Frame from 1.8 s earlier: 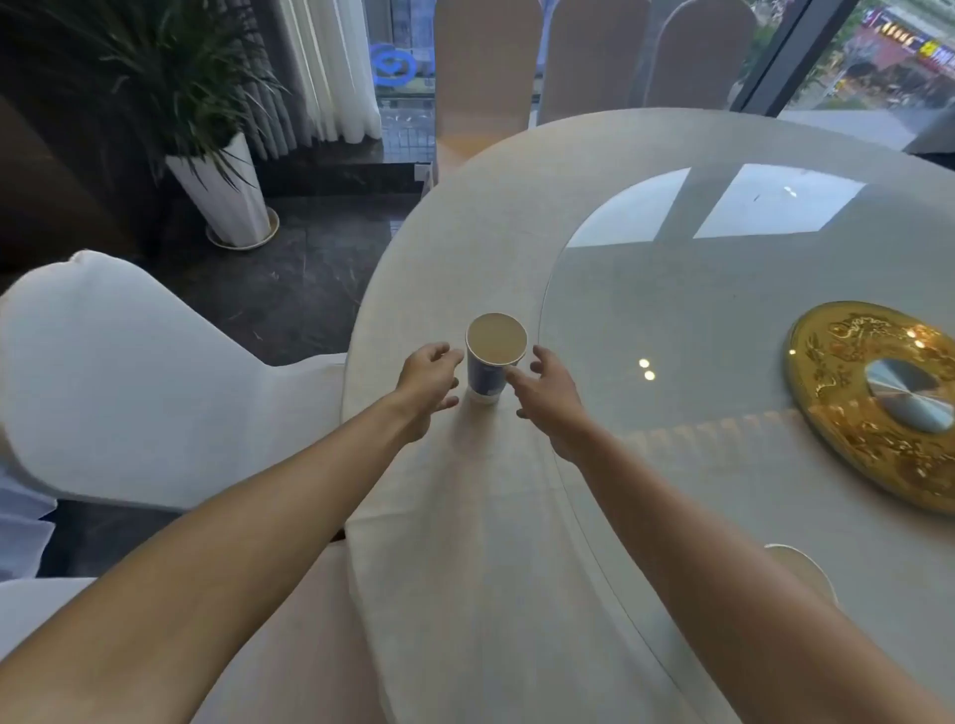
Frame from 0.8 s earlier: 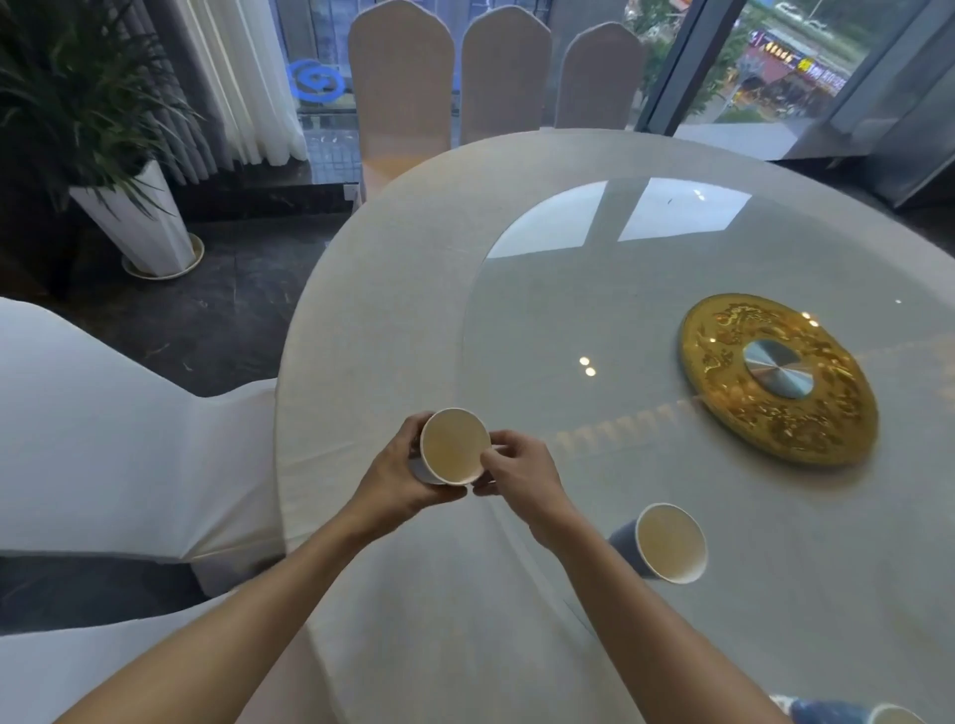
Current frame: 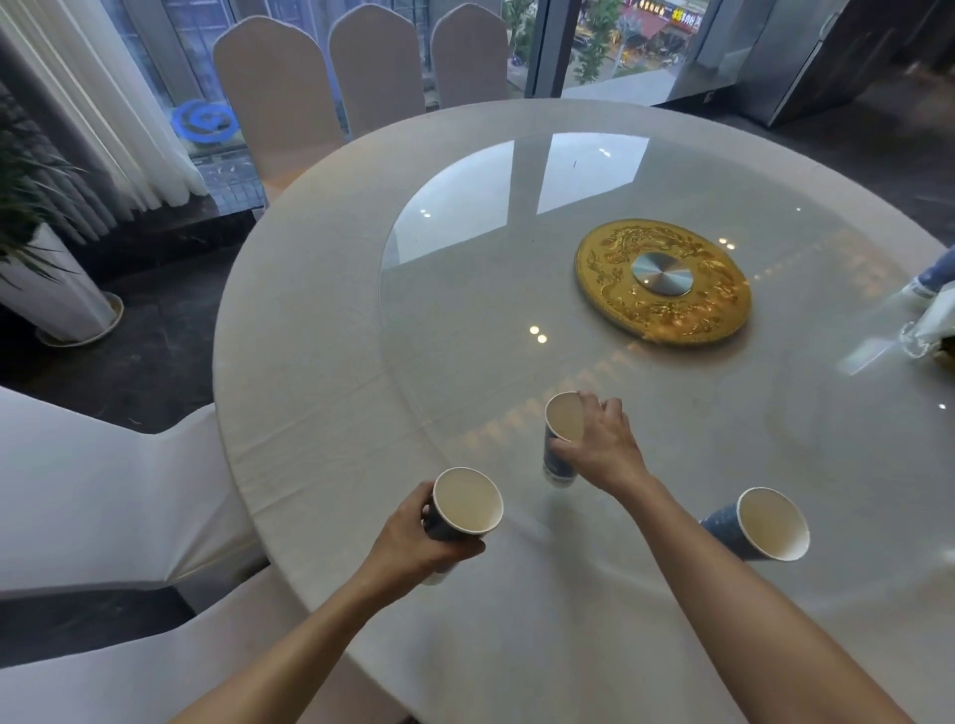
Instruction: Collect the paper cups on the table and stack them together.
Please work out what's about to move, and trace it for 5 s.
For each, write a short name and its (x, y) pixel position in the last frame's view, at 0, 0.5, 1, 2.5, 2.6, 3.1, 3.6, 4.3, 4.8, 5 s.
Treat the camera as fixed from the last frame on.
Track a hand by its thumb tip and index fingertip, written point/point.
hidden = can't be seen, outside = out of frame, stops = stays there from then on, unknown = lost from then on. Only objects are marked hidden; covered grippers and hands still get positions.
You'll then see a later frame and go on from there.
blue paper cup: (461, 508) (513, 530) (598, 587) outside outside outside outside outside outside outside
blue paper cup: (564, 434) (623, 465) (676, 563) outside outside hidden hidden hidden hidden hidden
blue paper cup: (758, 527) (758, 527) (758, 527) (824, 611) (869, 664) outside outside outside outside outside
left hand: (479, 551)/(459, 491) (539, 575)/(515, 507) (626, 635)/(617, 544) outside/(718, 688) outside/(733, 722) outside outside outside outside outside
right hand: (549, 437)/(579, 397) (639, 455)/(674, 404) (675, 569)/(702, 502) outside outside outside outside outside outside outside

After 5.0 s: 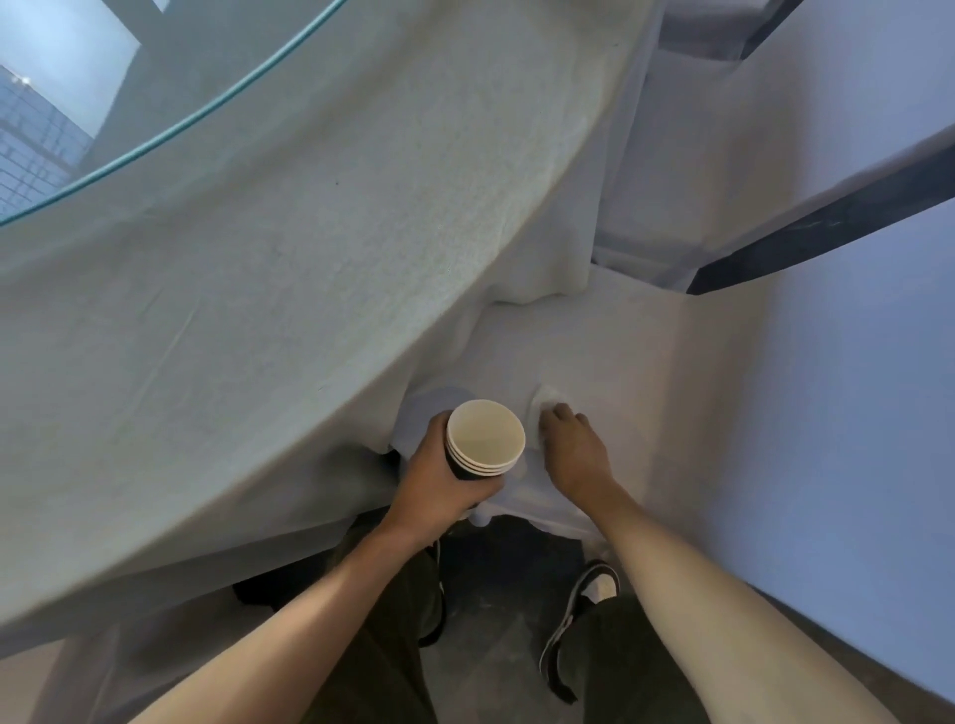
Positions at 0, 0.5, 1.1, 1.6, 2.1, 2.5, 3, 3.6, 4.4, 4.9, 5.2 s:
blue paper cup: (469, 467) (516, 459) hidden hidden hidden hidden outside outside outside outside outside
blue paper cup: (485, 434) (553, 418) hidden hidden hidden hidden hidden outside hidden hidden hidden
crumpled white tissue: (542, 406) (641, 344) hidden hidden hidden hidden outside outside hidden hidden hidden
left hand: (505, 484)/(472, 416) (567, 504)/(535, 387) unknown
right hand: (557, 441)/(548, 424) (645, 374)/(651, 344) unknown

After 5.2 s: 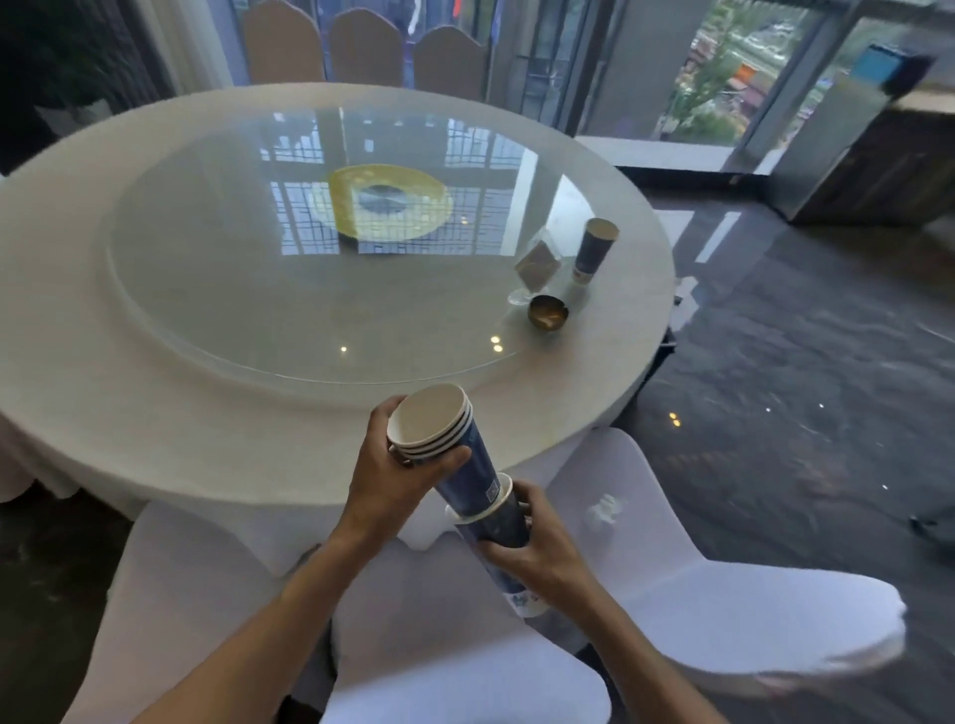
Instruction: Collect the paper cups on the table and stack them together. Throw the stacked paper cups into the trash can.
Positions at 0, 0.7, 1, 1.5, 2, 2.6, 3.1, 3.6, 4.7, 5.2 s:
blue paper cup: (428, 417) (694, 543) (711, 517) (690, 454) (751, 438) (743, 493) (660, 495) (644, 503) (707, 267) (661, 243)
blue paper cup: (497, 530) (720, 620) (728, 598) (709, 528) (763, 497) (757, 512) hidden hidden hidden hidden
crumpled white tissue: hidden hidden hidden hidden hidden (757, 507) (673, 504) (656, 508) hidden hidden
crumpled white tissue: (604, 511) (604, 511) (604, 511) (604, 511) (604, 511) (604, 511) (604, 511) (614, 517) hidden (659, 250)
left hand: (467, 456)/(422, 402) (756, 608)/(681, 526) (760, 568)/(692, 498) (731, 493)/(670, 436) (800, 465)/(726, 424) (766, 489)/(732, 488) (685, 495)/(644, 500) (664, 497)/(628, 506) (733, 276)/(688, 262) (684, 254)/(649, 239)
right hand: (468, 546)/(495, 487) (712, 635)/(714, 555) (728, 594)/(723, 526) (709, 505)/(703, 456) (772, 481)/(756, 441) (741, 471)/(711, 450) (653, 490)/(618, 485) (622, 507)/(611, 510) (713, 276)/(710, 289) (673, 219)/(671, 228)

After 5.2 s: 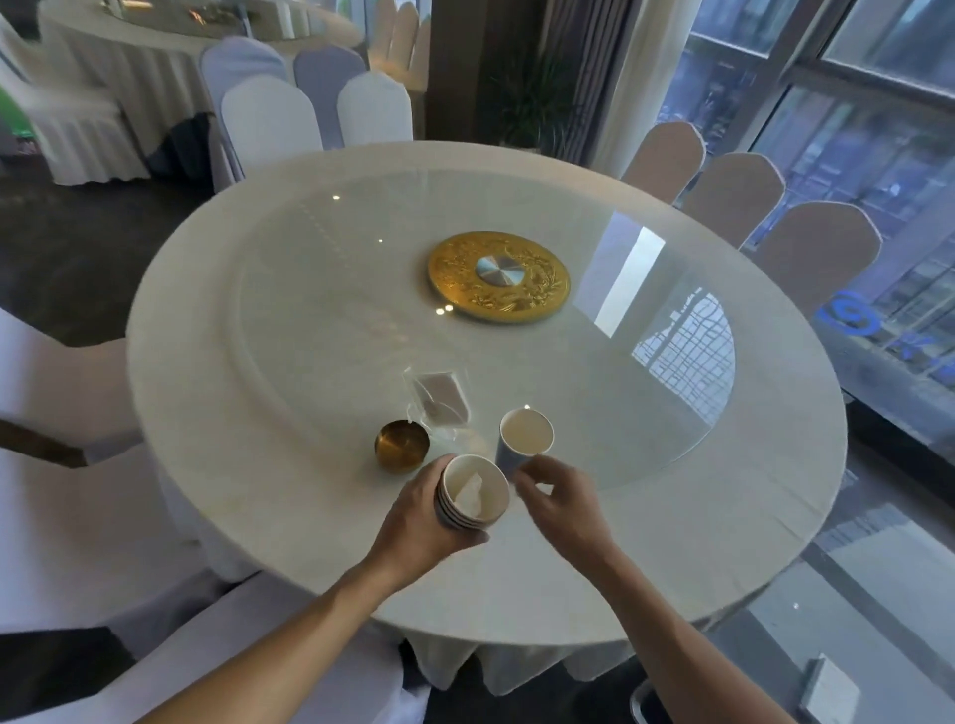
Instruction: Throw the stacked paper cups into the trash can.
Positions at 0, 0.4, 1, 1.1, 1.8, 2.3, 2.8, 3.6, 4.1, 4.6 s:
blue paper cup: (475, 488) (469, 454) (463, 410) (468, 390) (613, 472) (721, 612) outside outside outside (681, 721)
blue paper cup: hidden (476, 509) (495, 471) (508, 449) hidden hidden hidden hidden hidden hidden
blue paper cup: (524, 440) (524, 440) (523, 446) (535, 457) (611, 545) hidden hidden hidden hidden hidden
crumpled white tissue: (470, 496) (478, 455) (481, 409) (486, 388) (627, 474) (736, 620) outside outside outside (684, 722)
left hand: (490, 543)/(468, 467) (501, 494)/(468, 429) (504, 446)/(462, 391) (514, 422)/(472, 372) (645, 522)/(617, 445) (738, 592)/(741, 582) outside outside/(779, 723) outside/(690, 722) outside/(674, 719)
right hand: (517, 479)/(512, 491) (514, 481)/(556, 442) (515, 459)/(536, 433) (528, 478)/(547, 449) (596, 532)/(629, 496) (692, 656)/(736, 619) outside outside outside outside

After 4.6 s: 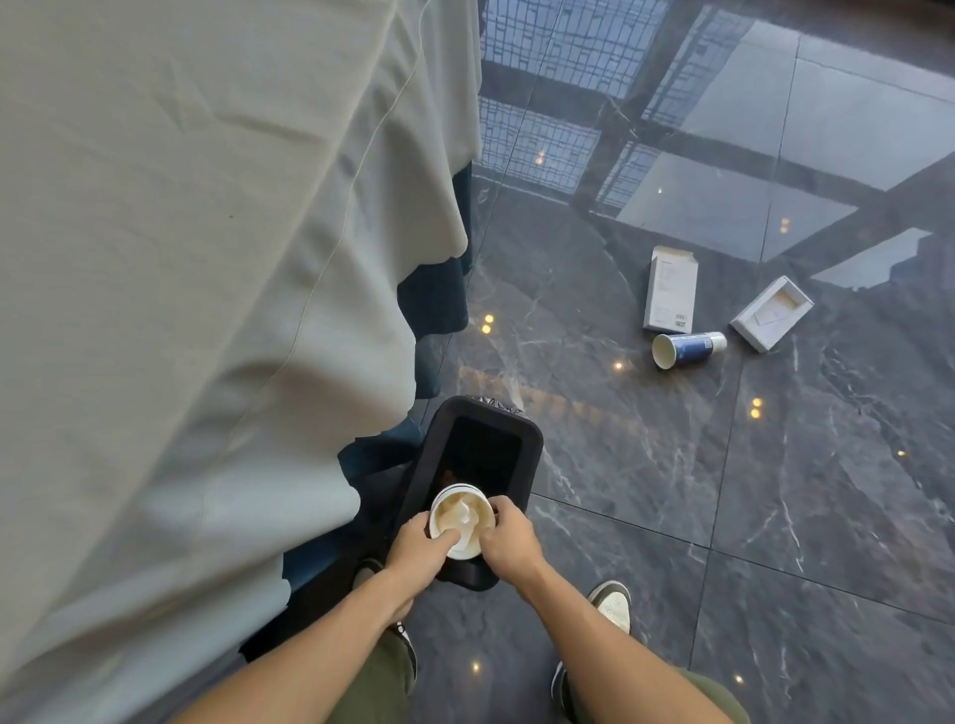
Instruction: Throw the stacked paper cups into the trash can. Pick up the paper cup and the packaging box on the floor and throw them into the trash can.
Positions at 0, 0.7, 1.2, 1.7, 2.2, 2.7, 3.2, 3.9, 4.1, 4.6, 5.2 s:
blue paper cup: (461, 521) (461, 464) stops
blue paper cup: (686, 349) (686, 349) (686, 349) (686, 349) (686, 349) (686, 349) (684, 349) (710, 308) (717, 286) (684, 272) (659, 263)
open white box tray: (771, 313) (771, 313) (771, 313) (771, 313) (771, 313) (771, 313) (771, 313) (771, 313) (771, 313) (764, 324) (714, 266)
left hand: (454, 537)/(452, 525) (463, 589)/(451, 559) outside outside outside (806, 311)/(758, 254) (697, 358)/(678, 322) (737, 312)/(712, 284) (744, 289)/(718, 263) (709, 287)/(686, 258) (683, 277)/(663, 249)
right hand: (484, 529)/(479, 513) (594, 592)/(569, 576) outside outside outside (808, 305)/(817, 265) (712, 360)/(702, 328) (720, 328)/(721, 309) (741, 314)/(744, 301) (732, 326)/(737, 330) (689, 291)/(699, 293)

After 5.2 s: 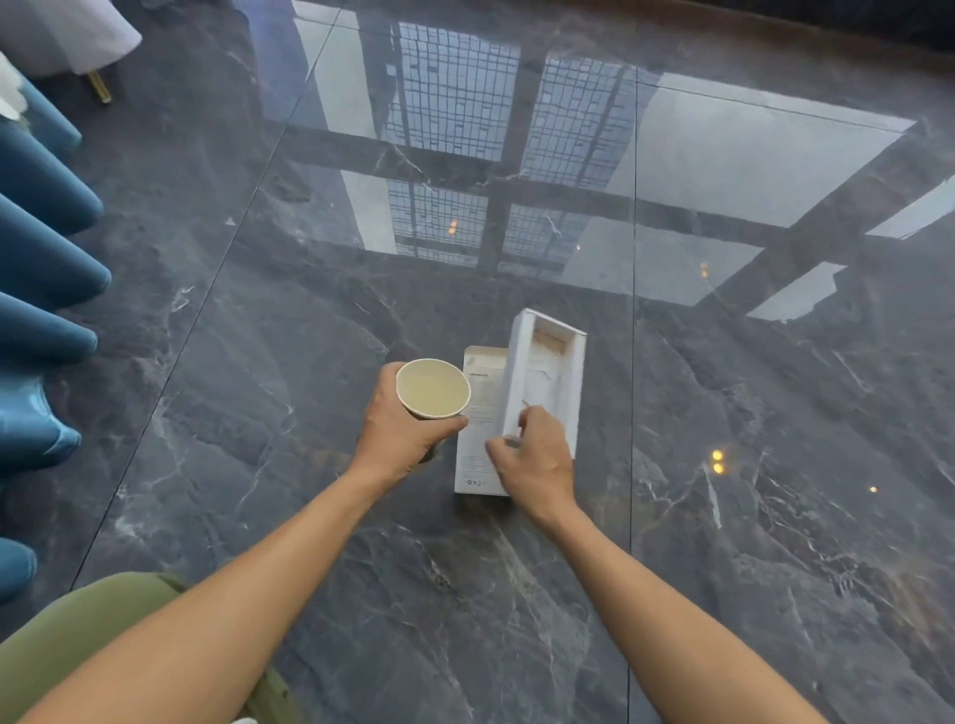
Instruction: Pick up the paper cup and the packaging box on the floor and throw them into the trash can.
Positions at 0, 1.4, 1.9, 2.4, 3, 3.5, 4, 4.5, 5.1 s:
blue paper cup: (433, 394) (471, 497) (488, 519) (491, 402) hidden hidden hidden hidden outside
flat white packaging box: (482, 425) (468, 397) (466, 410) (512, 311) hidden hidden hidden hidden hidden
open white box tray: (543, 379) (499, 418) (502, 426) (565, 326) hidden hidden hidden outside outside
left hand: (465, 423)/(420, 375) (489, 455)/(481, 445) (499, 467)/(498, 461) (538, 443)/(480, 358) unknown
right hand: (493, 439)/(514, 438) (503, 465)/(505, 464) (510, 472)/(519, 468) (592, 396)/(604, 371) unknown

